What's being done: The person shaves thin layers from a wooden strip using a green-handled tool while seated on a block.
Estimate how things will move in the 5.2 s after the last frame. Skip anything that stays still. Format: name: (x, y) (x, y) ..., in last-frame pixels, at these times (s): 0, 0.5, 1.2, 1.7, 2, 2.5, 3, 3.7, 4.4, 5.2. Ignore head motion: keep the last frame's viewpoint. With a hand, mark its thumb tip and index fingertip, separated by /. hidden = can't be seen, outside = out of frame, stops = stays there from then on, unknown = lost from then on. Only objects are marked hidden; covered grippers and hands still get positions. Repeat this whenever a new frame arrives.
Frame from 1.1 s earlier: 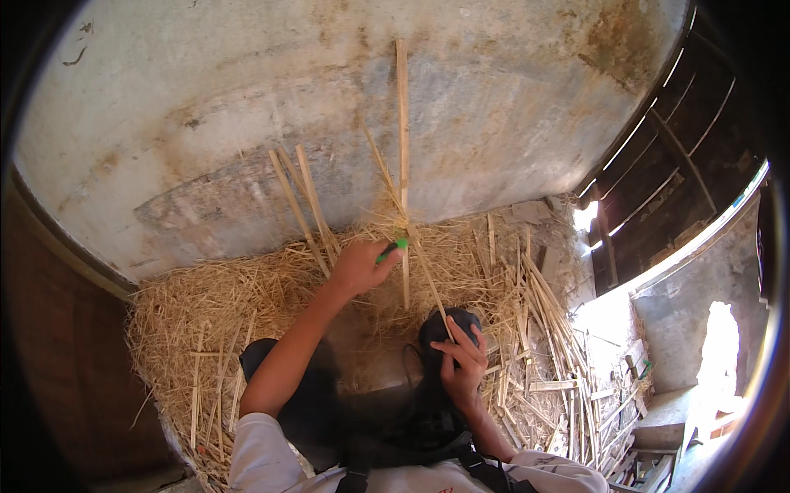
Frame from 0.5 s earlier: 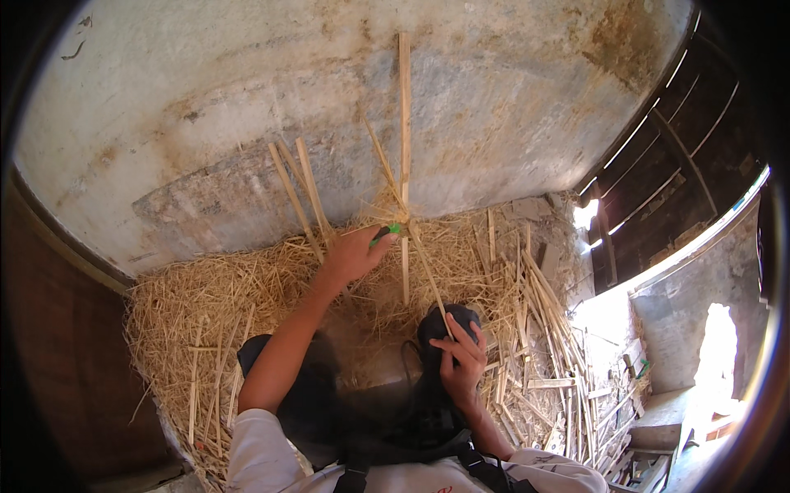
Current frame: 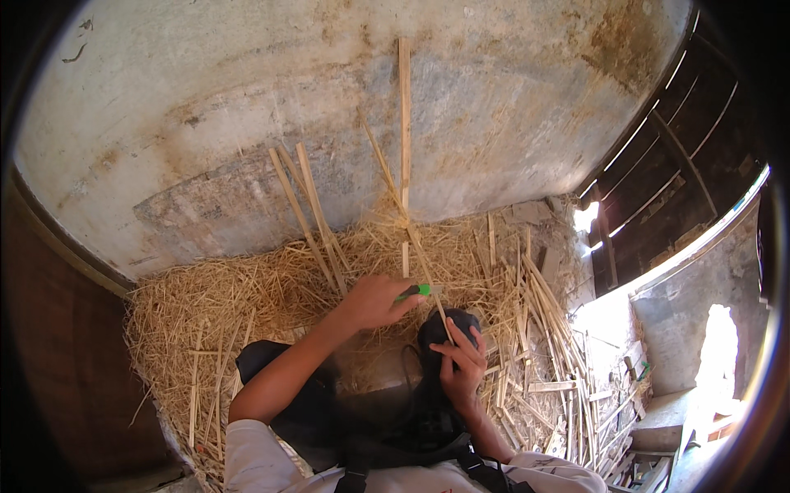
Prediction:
green-handled knife: (418, 290) (395, 239) (391, 234) (419, 293) (390, 234) (423, 298) (395, 243) (395, 238) (393, 233) (397, 242)
left hand: (422, 299)/(410, 287) (401, 249)/(387, 248) (396, 244)/(381, 246) (423, 302)/(410, 293) (399, 244)/(385, 248) (425, 306)/(408, 301) (401, 251)/(386, 256) (402, 248)/(387, 252) (399, 244)/(385, 240) (402, 253)/(386, 258)

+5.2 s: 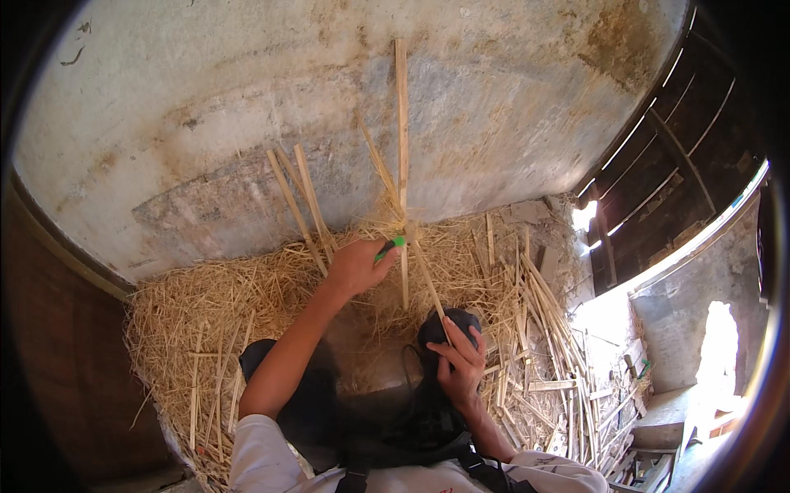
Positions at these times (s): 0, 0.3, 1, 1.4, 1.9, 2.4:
green-handled knife: (394, 243) (414, 285) (411, 274) (395, 238) (408, 261) (404, 261)
left hand: (399, 254)/(383, 259) (417, 293)/(401, 289) (414, 281)/(402, 277) (397, 245)/(380, 253) (410, 271)/(394, 272) (409, 270)/(394, 270)
right hand: (446, 349)/(434, 346) (445, 350)/(435, 344) (449, 346)/(449, 329) (453, 354)/(448, 337) (450, 354)/(442, 339) (451, 350)/(449, 330)

